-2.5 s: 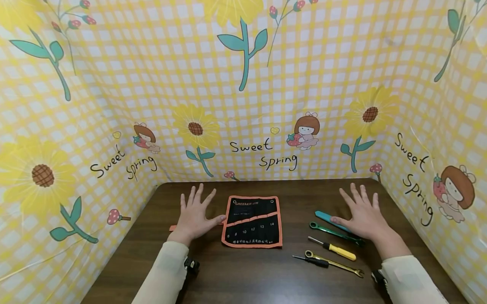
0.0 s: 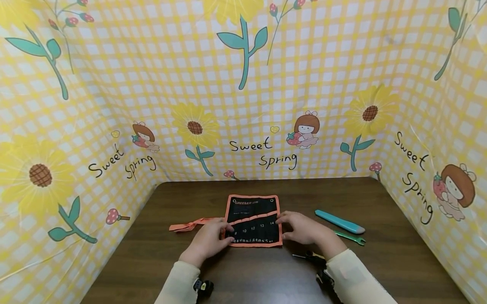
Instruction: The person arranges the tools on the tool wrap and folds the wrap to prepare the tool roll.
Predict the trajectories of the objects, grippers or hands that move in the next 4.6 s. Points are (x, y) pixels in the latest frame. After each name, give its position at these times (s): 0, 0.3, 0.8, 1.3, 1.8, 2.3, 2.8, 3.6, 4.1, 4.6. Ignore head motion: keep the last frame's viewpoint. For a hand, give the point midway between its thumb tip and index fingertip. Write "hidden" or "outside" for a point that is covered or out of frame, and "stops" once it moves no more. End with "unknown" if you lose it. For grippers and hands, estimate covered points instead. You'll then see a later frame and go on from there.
left hand: (226, 234) (227, 235) (224, 234) (224, 233) (231, 239) (230, 239) (228, 236) (234, 242) (229, 238) (226, 234)
right hand: (270, 228) (270, 236) (269, 244) (267, 232) (267, 225) (270, 233) (269, 242) (275, 234) (274, 242) (272, 253)

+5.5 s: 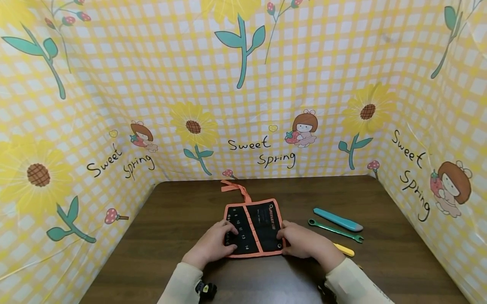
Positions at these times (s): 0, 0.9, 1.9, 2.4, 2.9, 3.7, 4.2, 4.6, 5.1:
teal utility knife: (338, 220) (338, 220) (338, 220) (339, 221) (339, 220) (331, 221) (310, 228) (298, 236) (292, 243)
left hand: (230, 238) (248, 247) (253, 249) stops
right hand: (271, 245) (284, 231) (337, 221) (340, 224) (340, 224) (330, 225) (310, 230) (299, 235) (293, 240)

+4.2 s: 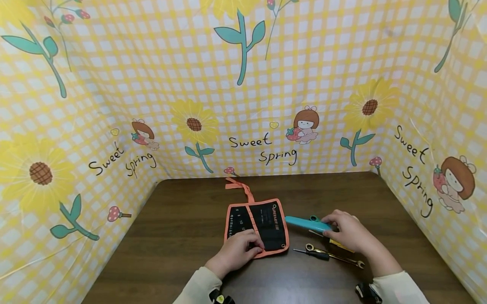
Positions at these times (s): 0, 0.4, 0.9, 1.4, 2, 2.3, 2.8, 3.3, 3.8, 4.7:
teal utility knife: (311, 225) (300, 233) (294, 240) (290, 244) (285, 246) (281, 246) (277, 248) stops
right hand: (312, 227) (300, 232) (295, 237) (292, 240) (287, 242) (282, 243) (275, 247) (279, 246) (284, 245) (277, 246)

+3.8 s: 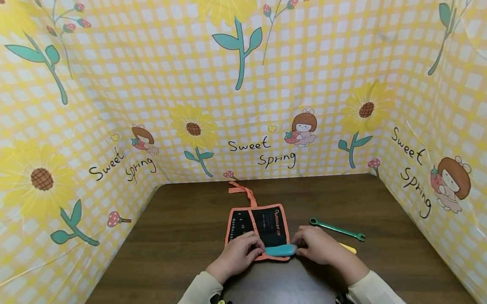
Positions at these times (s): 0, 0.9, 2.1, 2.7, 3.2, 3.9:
right hand: (284, 248) (277, 249) (269, 251) (268, 251) (275, 244) (307, 228)

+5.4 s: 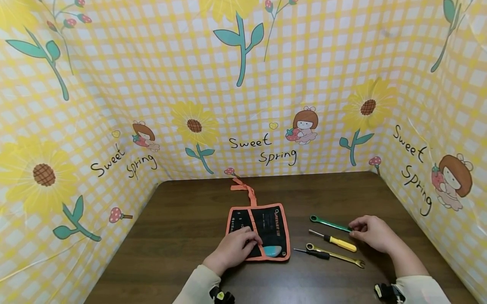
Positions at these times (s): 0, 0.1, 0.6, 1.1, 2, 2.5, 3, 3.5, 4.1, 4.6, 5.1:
green wrench: (336, 225) (336, 225) (337, 226) (337, 225) (337, 224) (338, 224) (335, 224) (331, 221) (319, 221) (303, 224) (294, 227)
right hand: (340, 230) (341, 229) (344, 231) (344, 231) (343, 229) (343, 228) (340, 227) (335, 224) (322, 222) (307, 223) (297, 225)

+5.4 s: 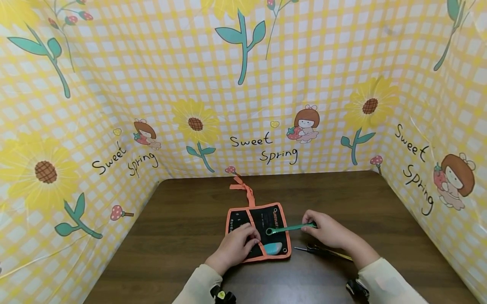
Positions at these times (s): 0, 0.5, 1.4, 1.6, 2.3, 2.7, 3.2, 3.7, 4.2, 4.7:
green wrench: (292, 228) (287, 231) (282, 234) (279, 236) (277, 237) (277, 238) (274, 237) (271, 237) stops
right hand: (294, 225) (288, 227) (283, 231) (280, 232) (284, 235) (288, 237) (281, 235) (274, 235) (270, 234) (267, 235)

